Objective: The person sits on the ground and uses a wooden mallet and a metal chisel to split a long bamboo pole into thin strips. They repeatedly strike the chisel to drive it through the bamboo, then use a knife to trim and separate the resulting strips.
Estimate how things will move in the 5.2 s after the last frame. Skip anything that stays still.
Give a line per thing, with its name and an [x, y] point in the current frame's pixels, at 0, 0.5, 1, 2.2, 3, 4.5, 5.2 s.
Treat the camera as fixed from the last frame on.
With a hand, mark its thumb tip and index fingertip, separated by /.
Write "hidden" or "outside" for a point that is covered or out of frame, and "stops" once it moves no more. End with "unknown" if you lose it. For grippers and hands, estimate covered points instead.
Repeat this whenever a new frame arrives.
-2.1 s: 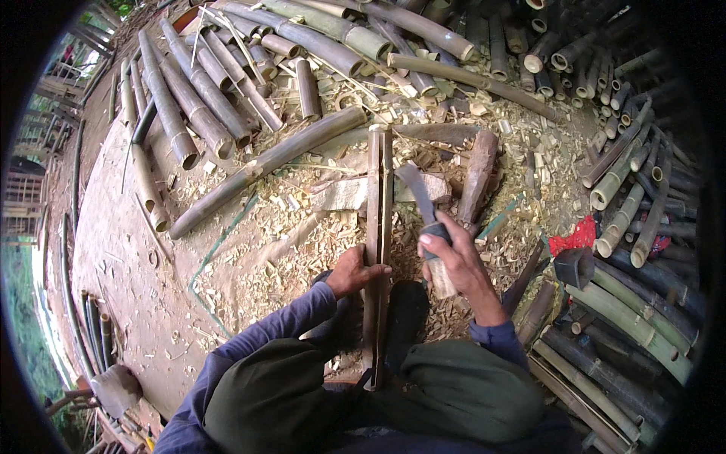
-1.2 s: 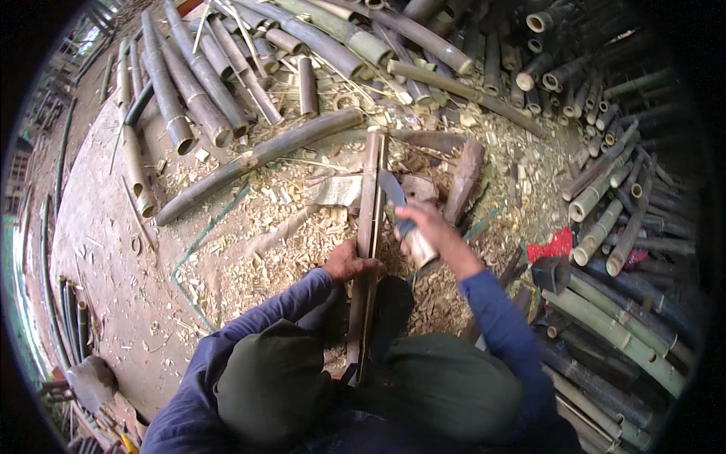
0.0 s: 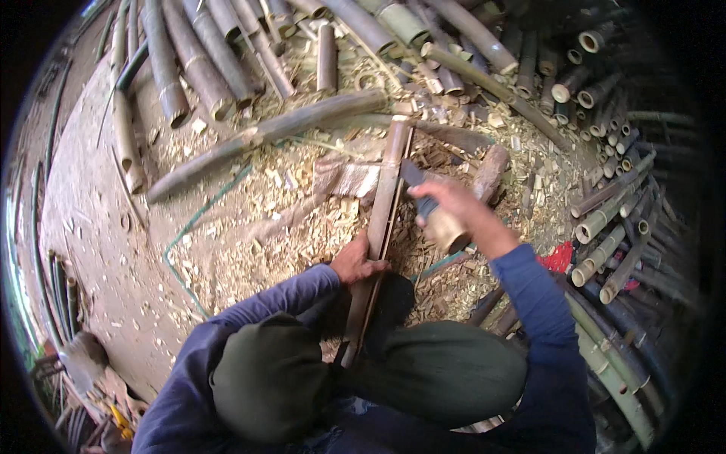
slotted brown bamboo tube: [381, 229] [379, 228] [378, 229] [375, 232] [378, 230] [381, 218] [384, 207]
hooked knife with wooden handle: [425, 202] [418, 218] [405, 198] [425, 197] [422, 226] [433, 223] [414, 275]
left hand: [387, 265]/[375, 233] [381, 264]/[382, 236] [385, 265]/[381, 234] [383, 261]/[376, 229] [387, 260]/[366, 239] [391, 260]/[367, 227] [378, 252]/[377, 230]
right hand: [417, 191]/[412, 194] [411, 212]/[409, 211] [395, 189]/[398, 194] [433, 185]/[416, 175] [414, 227]/[421, 194] [436, 208]/[425, 201] [419, 265]/[401, 253]

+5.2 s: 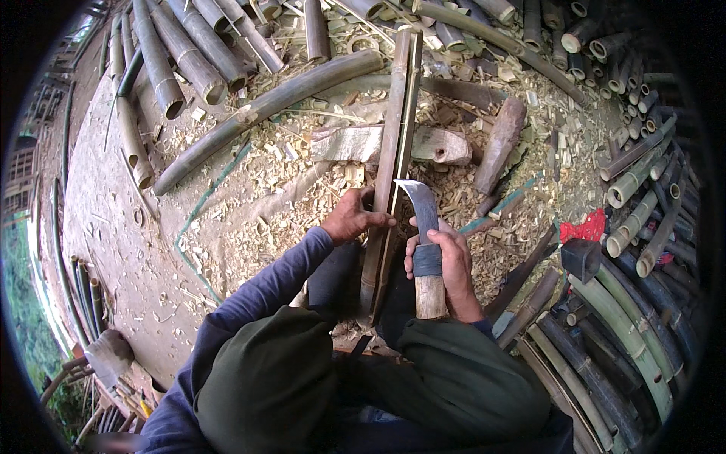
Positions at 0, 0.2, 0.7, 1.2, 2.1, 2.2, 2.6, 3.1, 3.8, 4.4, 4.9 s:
slotted brown bamboo tube: [392, 173] [392, 173] [391, 171] [391, 171] [392, 171] [392, 170] [391, 169] [389, 169] [386, 168] [386, 185] [383, 189]
hooked knife with wooden handle: [428, 243] [424, 238] [431, 189] [469, 110] [413, 229] [413, 228] [411, 203] [416, 191] [419, 166] [420, 157] [420, 157]
left hand: [389, 222]/[388, 198] [389, 223]/[386, 199] [390, 224]/[387, 201] [391, 224]/[388, 198] [401, 219]/[384, 189] [401, 218]/[383, 190] [397, 215]/[380, 188] [396, 218]/[383, 190] [394, 221]/[380, 184] [393, 247]/[366, 221] [401, 206]/[376, 181]
right hand: [432, 230]/[413, 220] [430, 226]/[413, 216] [437, 168]/[419, 160] [473, 97]/[455, 85] [415, 240]/[418, 207] [413, 237]/[417, 205] [410, 203]/[416, 183] [417, 195]/[420, 171] [421, 154]/[420, 143] [420, 149]/[422, 136] [420, 144]/[421, 152]

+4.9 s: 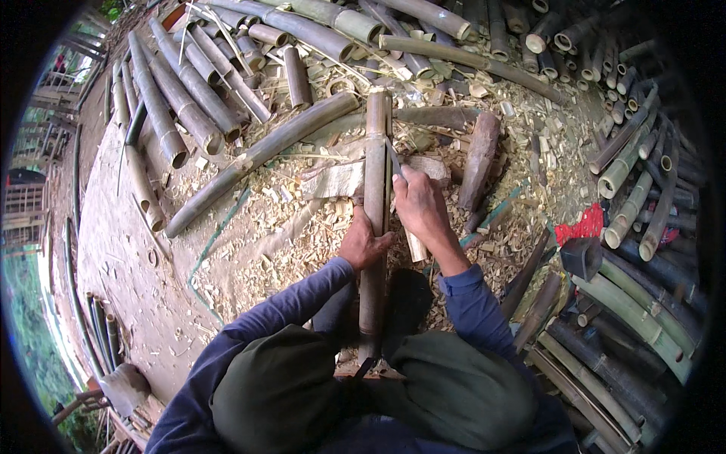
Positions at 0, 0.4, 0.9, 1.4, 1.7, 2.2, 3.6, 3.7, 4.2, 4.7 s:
slotted brown bamboo tube: [375, 219] [378, 218] [379, 220] [378, 220] [381, 219] [378, 220] [383, 201] stops
hooked knife with wooden handle: [402, 185] [421, 170] [404, 184] [397, 170] [399, 153] [461, 209] [438, 246] [429, 256] [416, 283] [413, 240]
left hand: [394, 233]/[369, 213] [395, 234]/[373, 210] [393, 231]/[377, 204] [394, 230]/[377, 200] [393, 229]/[377, 203] [389, 230]/[378, 215] [374, 231]/[381, 203] [362, 244]/[353, 215] [388, 266]/[382, 255] [388, 266]/[382, 255]
right hand: [400, 174]/[403, 181] [408, 149]/[409, 163] [400, 177]/[404, 180] [391, 164]/[397, 167] [392, 141]/[397, 148] [474, 187]/[453, 181] [440, 234]/[427, 228] [430, 242]/[418, 235] [414, 270]/[404, 269] [412, 226]/[404, 224]

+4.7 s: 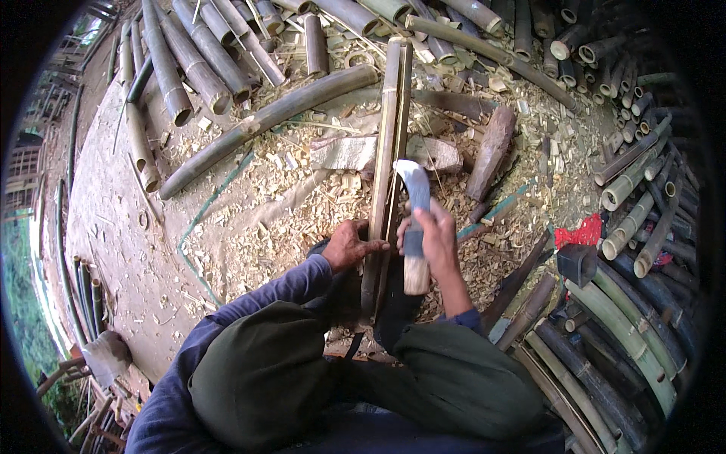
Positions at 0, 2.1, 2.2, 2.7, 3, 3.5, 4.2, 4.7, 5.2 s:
hooked knife with wooden handle: [417, 222] [427, 126] [427, 109] [433, 188] [412, 236] [402, 250] [384, 196] [398, 251] [396, 231]
left hand: [387, 246]/[381, 235] [386, 247]/[374, 235] [384, 248]/[375, 237] [385, 250]/[383, 227] [388, 246]/[382, 221] [392, 237]/[384, 216] [389, 234]/[380, 216] [392, 240]/[384, 221] [389, 234]/[378, 221]
right hand: [418, 208]/[409, 204] [427, 108]/[420, 105] [428, 85]/[423, 85] [428, 191]/[423, 175] [402, 254]/[413, 217] [396, 272]/[410, 228] [379, 205]/[396, 162] [395, 274]/[408, 229] [385, 236]/[406, 200]

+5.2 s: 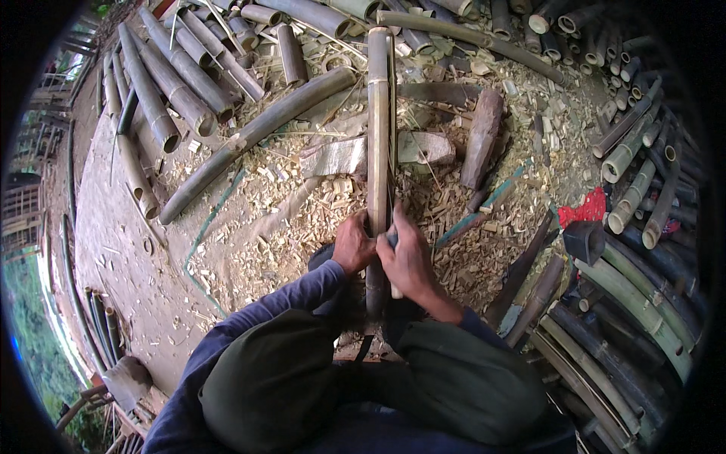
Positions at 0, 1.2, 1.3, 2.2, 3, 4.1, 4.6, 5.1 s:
slotted brown bamboo tube: [380, 175] [378, 201] [377, 202] [377, 200] [377, 199] [377, 199] [378, 200] [384, 204]
hooked knife with wooden handle: [392, 230] [397, 192] [397, 196] [395, 185] [395, 181] [406, 148] [411, 186] [417, 176]
right hand: [382, 236]/[399, 198] [388, 198]/[400, 161] [388, 202]/[400, 164] [386, 190]/[398, 154] [392, 194]/[398, 151] [404, 140]/[396, 130] [398, 191]/[400, 181] [405, 179]/[401, 158]

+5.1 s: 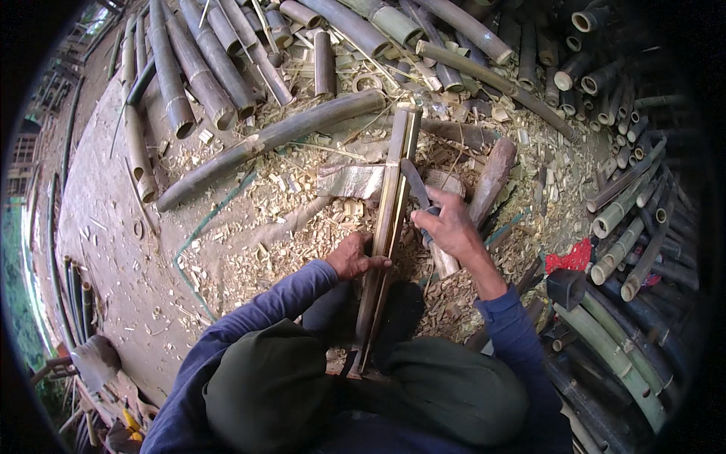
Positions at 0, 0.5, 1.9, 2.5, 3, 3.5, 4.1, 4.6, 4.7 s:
slotted brown bamboo tube: [387, 230] [387, 230] [384, 228] [383, 228] [388, 207] stops
hooked knife with wooden handle: [428, 212] [427, 216] [417, 203] [424, 205] [422, 241] [410, 253] [410, 212] [412, 206] [413, 187]
left hand: [388, 262]/[381, 245] [389, 262]/[381, 244] [390, 262]/[367, 241] [381, 261]/[380, 240] [388, 225]/[386, 213] [384, 267]/[379, 246] stops
right hand: [417, 213]/[414, 192] [411, 211]/[412, 191] [417, 185]/[411, 184] [429, 193]/[417, 183] [407, 247]/[410, 242] [399, 263]/[404, 239] [394, 220]/[399, 205] [400, 206]/[405, 196] [401, 190]/[406, 180]

